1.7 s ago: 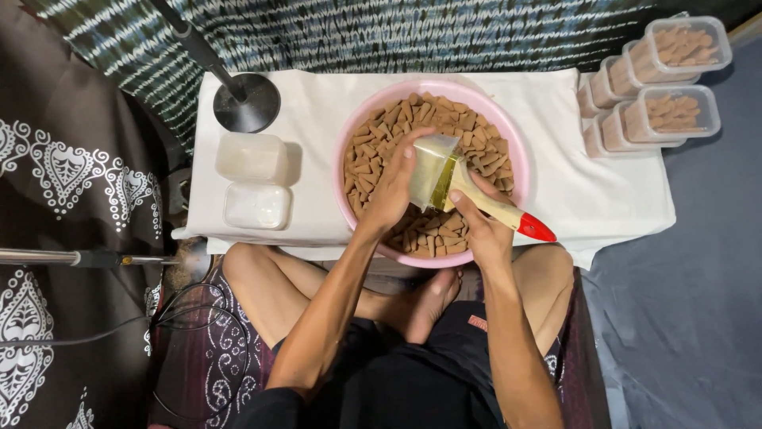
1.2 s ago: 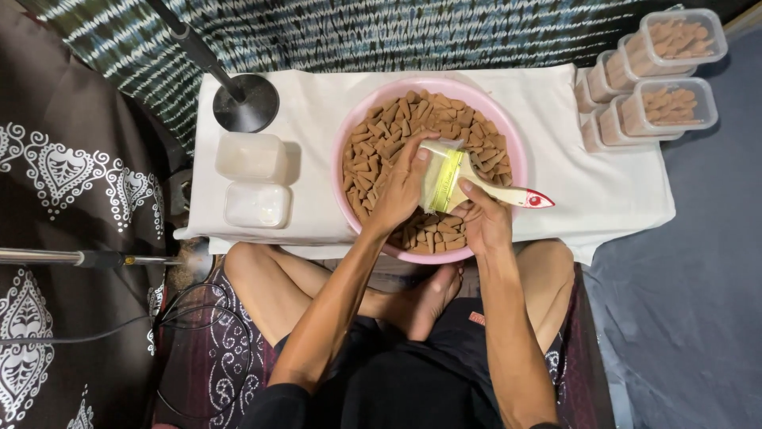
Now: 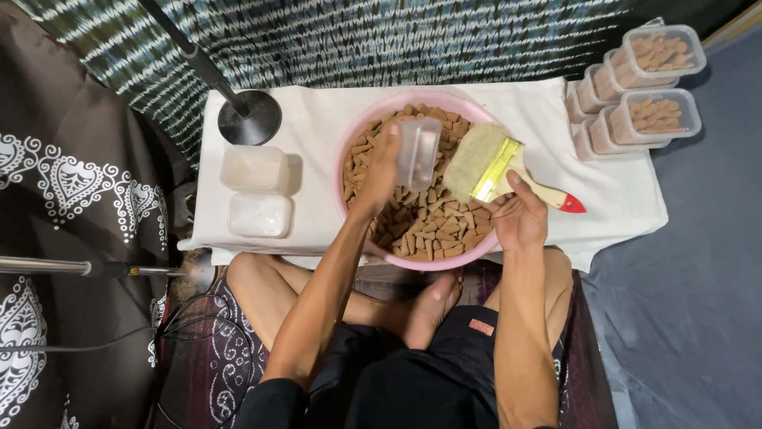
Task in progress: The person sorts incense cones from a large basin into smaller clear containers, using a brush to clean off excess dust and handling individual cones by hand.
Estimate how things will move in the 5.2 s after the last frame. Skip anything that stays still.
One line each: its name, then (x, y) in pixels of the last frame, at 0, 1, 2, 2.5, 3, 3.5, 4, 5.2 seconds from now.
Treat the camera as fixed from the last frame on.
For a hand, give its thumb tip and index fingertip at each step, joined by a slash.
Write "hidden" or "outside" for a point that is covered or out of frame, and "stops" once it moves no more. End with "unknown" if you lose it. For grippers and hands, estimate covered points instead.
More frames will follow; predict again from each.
wide paintbrush with red-tipped wooden handle: (508, 175) (453, 179) (459, 181) (471, 187) (475, 183) (473, 188) (474, 184) (483, 176)
small empty clear plastic container: (418, 154) (421, 172) (422, 176) (423, 175) (412, 169) (428, 178) (431, 181) (410, 170)
left hand: (402, 119)/(415, 114) (406, 148)/(417, 131) (398, 148)/(419, 135) (394, 151)/(407, 135) (388, 151)/(399, 134) (405, 152)/(418, 134) (405, 156)/(425, 140) (391, 157)/(389, 141)
right hand: (516, 176)/(510, 165) (439, 177)/(452, 167) (441, 178)/(455, 162) (462, 183)/(469, 172) (469, 177)/(480, 161) (466, 182)/(474, 166) (458, 179)/(478, 160) (474, 178)/(486, 158)

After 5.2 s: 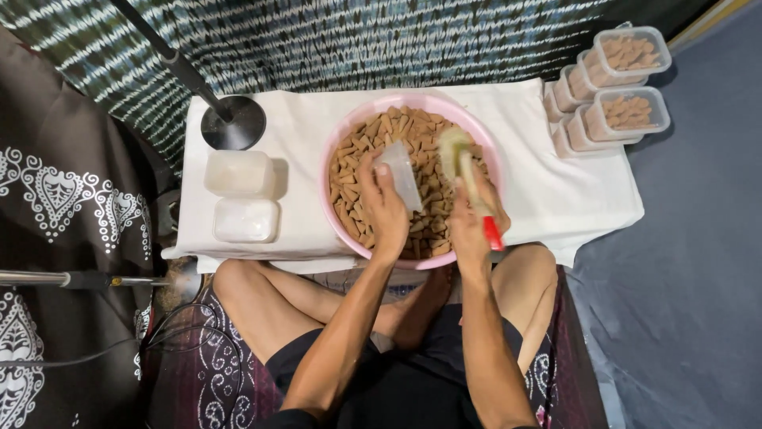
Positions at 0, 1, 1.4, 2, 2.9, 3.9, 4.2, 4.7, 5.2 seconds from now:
wide paintbrush with red-tipped wooden handle: (469, 181) (491, 197) (470, 197) (488, 195) (477, 201) (466, 204) (514, 205) (483, 206) (454, 213)
small empty clear plastic container: (399, 176) (392, 185) (406, 186) (392, 182) (412, 184) (429, 196) (408, 187) (405, 194) (415, 200)
left hand: (380, 164)/(378, 148) (374, 173)/(371, 154) (391, 173)/(391, 153) (374, 166)/(381, 147) (391, 164)/(401, 146) (404, 171)/(425, 155) (363, 161)/(396, 150) (375, 153)/(405, 158) (383, 154)/(425, 157)
right hand: (460, 183)/(472, 164) (483, 195)/(497, 181) (460, 190)/(472, 179) (483, 188)/(491, 176) (480, 196)/(490, 183) (452, 198)/(466, 184) (502, 199)/(528, 187) (469, 212)/(492, 190) (436, 218)/(448, 199)

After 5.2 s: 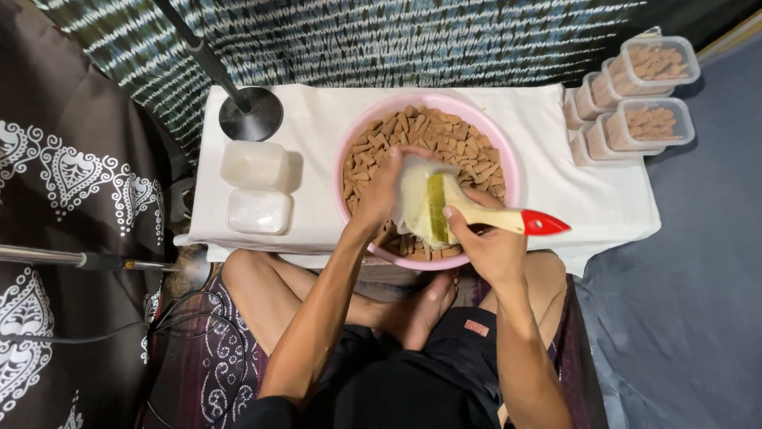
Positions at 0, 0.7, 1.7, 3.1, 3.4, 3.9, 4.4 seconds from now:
wide paintbrush with red-tipped wooden handle: (462, 210) (473, 219) (530, 210) (478, 196) (522, 193) (460, 209) (460, 209)
small empty clear plastic container: (423, 195) (439, 203) (425, 204) (442, 177) (419, 163) (424, 182) (435, 179)
left hand: (393, 147)/(435, 152) (414, 167)/(440, 162) (388, 171)/(419, 169) (422, 146)/(451, 140) (391, 144)/(416, 118) (398, 167)/(426, 140) (416, 149)/(443, 131)
right hand: (443, 214)/(456, 196) (454, 208)/(460, 195) (512, 191)/(545, 182) (464, 186)/(462, 193) (511, 174)/(510, 184) (437, 210)/(441, 222) (433, 204)/(444, 208)

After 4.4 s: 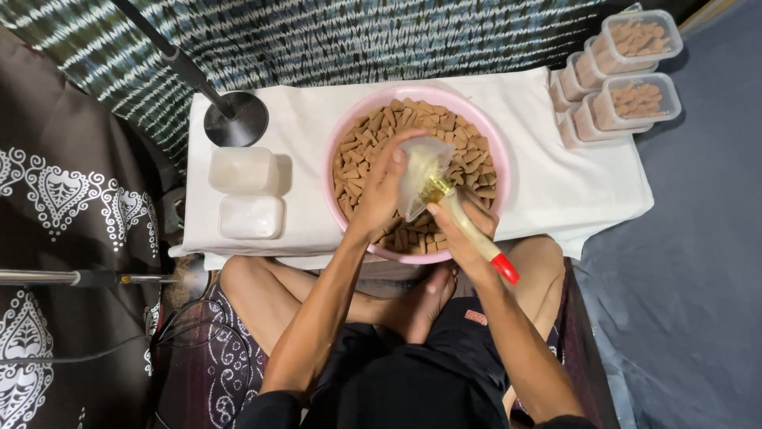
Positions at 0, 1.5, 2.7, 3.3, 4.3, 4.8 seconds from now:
wide paintbrush with red-tipped wooden handle: (451, 205) (481, 216) (442, 242) (441, 235) (437, 220) (446, 212)
small empty clear plastic container: (423, 176) (416, 180) (405, 209) (401, 213) (403, 202) (399, 193)
left hand: (401, 147)/(429, 127) (388, 172)/(413, 138) (363, 164)/(411, 174) (381, 159)/(383, 172) (361, 182)/(397, 173) (364, 190)/(389, 163)
right hand: (423, 201)/(434, 205) (471, 207)/(479, 188) (427, 239)/(419, 216) (423, 232)/(418, 217) (419, 207)/(423, 200) (427, 195)/(432, 203)

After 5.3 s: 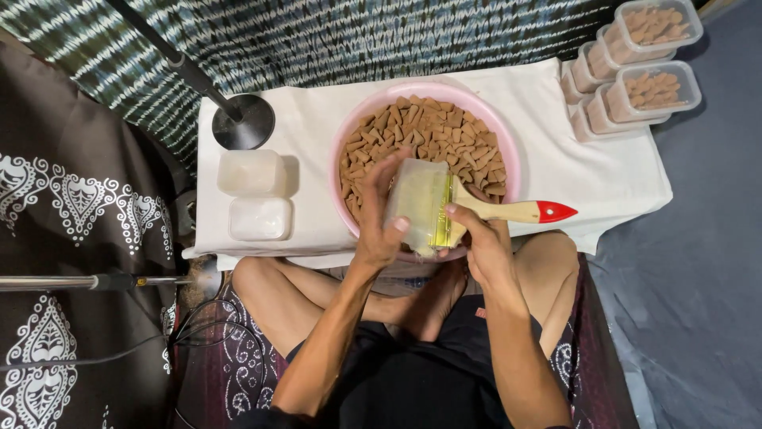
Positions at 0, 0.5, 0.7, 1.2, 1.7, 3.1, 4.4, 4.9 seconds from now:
wide paintbrush with red-tipped wooden handle: (469, 209) (470, 210) (472, 211) (477, 227) (488, 215) (500, 184) (498, 204) (499, 203)
small empty clear plastic container: (419, 204) (425, 205) (428, 205) (435, 204) (444, 198) (411, 188) (423, 196) (402, 189)
left hand: (406, 221)/(395, 155) (420, 207)/(424, 161) (421, 203)/(424, 160) (415, 182)/(431, 153) (426, 178)/(435, 141) (393, 189)/(391, 153) (402, 175)/(418, 155) (386, 183)/(384, 158)
right hand: (436, 209)/(450, 187) (453, 210)/(461, 190) (450, 214)/(460, 189) (450, 230)/(467, 230) (460, 210)/(472, 194) (487, 181)/(501, 160) (494, 191)/(496, 185) (482, 195)/(503, 177)

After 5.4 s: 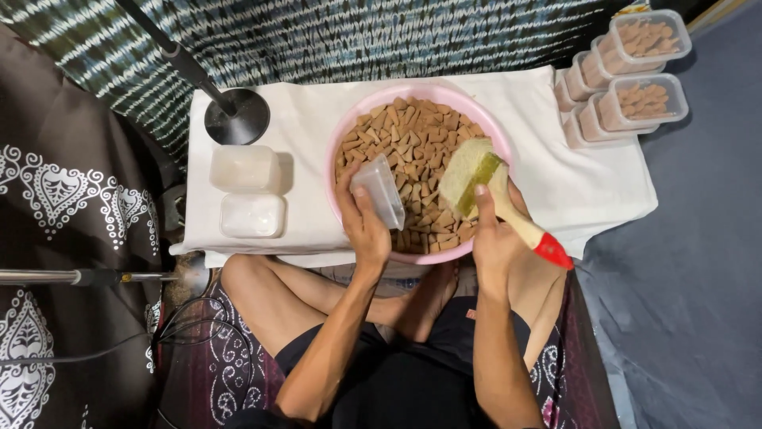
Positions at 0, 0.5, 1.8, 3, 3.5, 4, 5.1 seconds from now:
wide paintbrush with red-tipped wooden handle: (495, 198) (486, 200) (541, 225) (657, 203) (573, 176) (581, 187) (630, 182)
small empty clear plastic container: (379, 193) (387, 196) (475, 208) (557, 133) (490, 168) (514, 181) (568, 135)
left hand: (358, 189)/(357, 165) (367, 188)/(368, 166) (465, 188)/(465, 161) (529, 118)/(532, 107) (464, 151)/(468, 140) (491, 164)/(494, 154) (550, 118)/(556, 107)
right hand: (480, 186)/(494, 172) (465, 190)/(480, 178) (553, 215)/(541, 205) (675, 193)/(673, 194) (559, 173)/(570, 177) (569, 189)/(577, 189) (627, 179)/(626, 189)

